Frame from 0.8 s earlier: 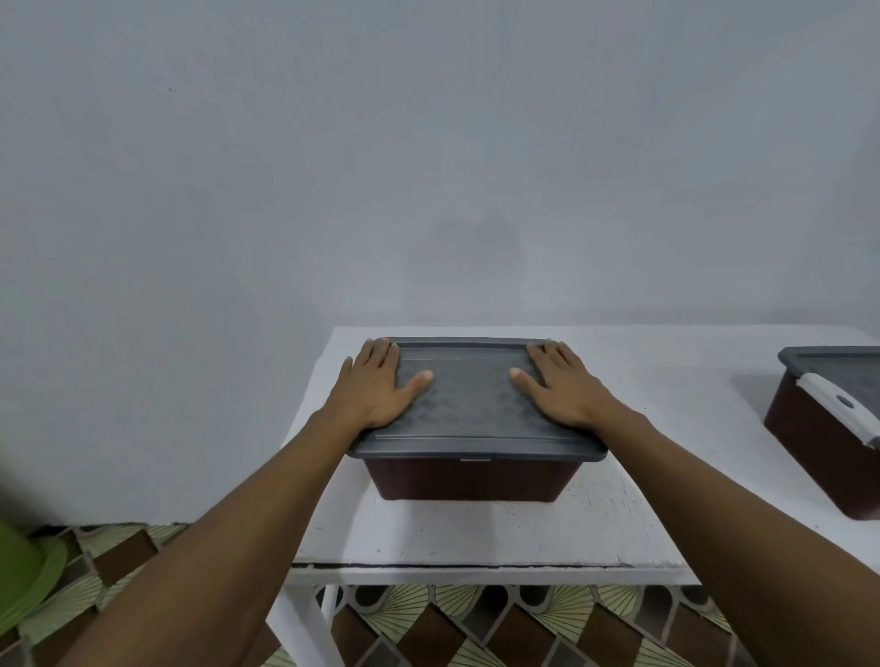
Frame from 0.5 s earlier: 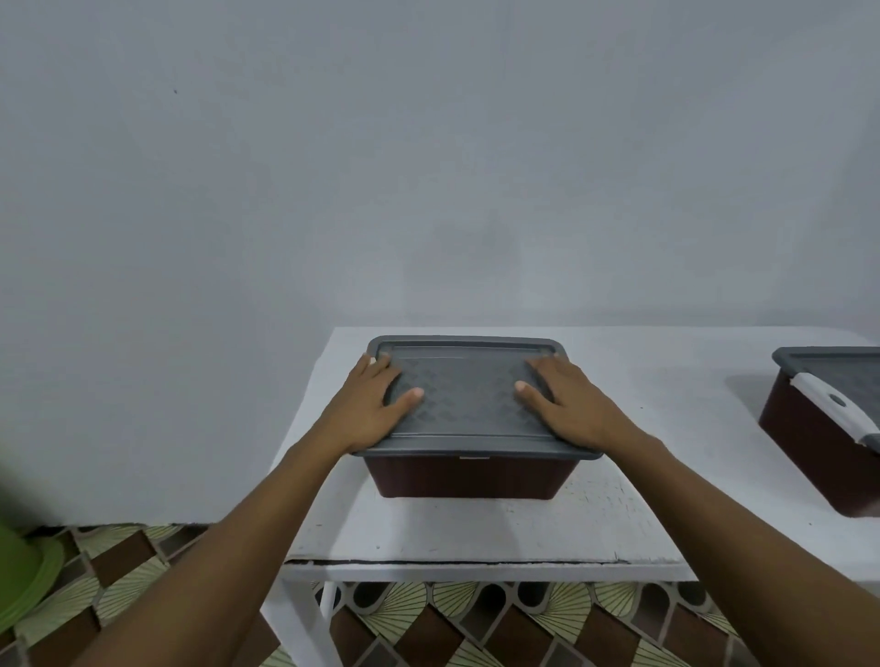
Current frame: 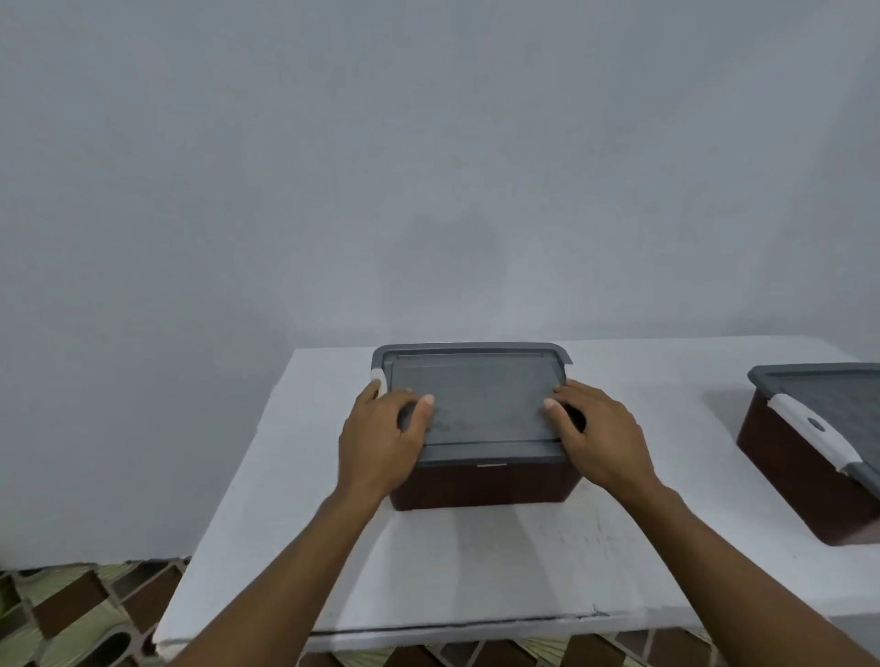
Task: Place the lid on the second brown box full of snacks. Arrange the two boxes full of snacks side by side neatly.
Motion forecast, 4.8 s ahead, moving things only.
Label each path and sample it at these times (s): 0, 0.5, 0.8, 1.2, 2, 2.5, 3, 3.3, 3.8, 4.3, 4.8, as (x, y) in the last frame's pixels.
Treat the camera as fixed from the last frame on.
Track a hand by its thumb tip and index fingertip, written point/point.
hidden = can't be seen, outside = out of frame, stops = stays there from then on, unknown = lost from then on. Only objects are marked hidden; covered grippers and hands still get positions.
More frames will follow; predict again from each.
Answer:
brown box with gray lid: (478, 424) (503, 341) (500, 335) (504, 333) (493, 333) stops
brown box with gray lid: (825, 444) (825, 444) (825, 444) (825, 444) (840, 458) (750, 451) (778, 438) (728, 395) (665, 334) (664, 323) (673, 318)
left hand: (425, 398)/(422, 407) (462, 315)/(458, 326) (461, 312)/(457, 316) (490, 314)/(475, 332) (817, 404)/(776, 387) (725, 402)/(666, 381) (786, 408)/(724, 399) (725, 363)/(681, 368) (666, 303)/(620, 323) (631, 307)/(590, 308) (566, 317)/(535, 320)
right hand: (549, 400)/(546, 407) (561, 320)/(560, 326) (563, 314)/(561, 320) (575, 327)/(577, 327) outside outside/(874, 405) outside (823, 364)/(811, 368) (731, 307)/(720, 307) (718, 305)/(711, 303) (649, 323)/(645, 320)

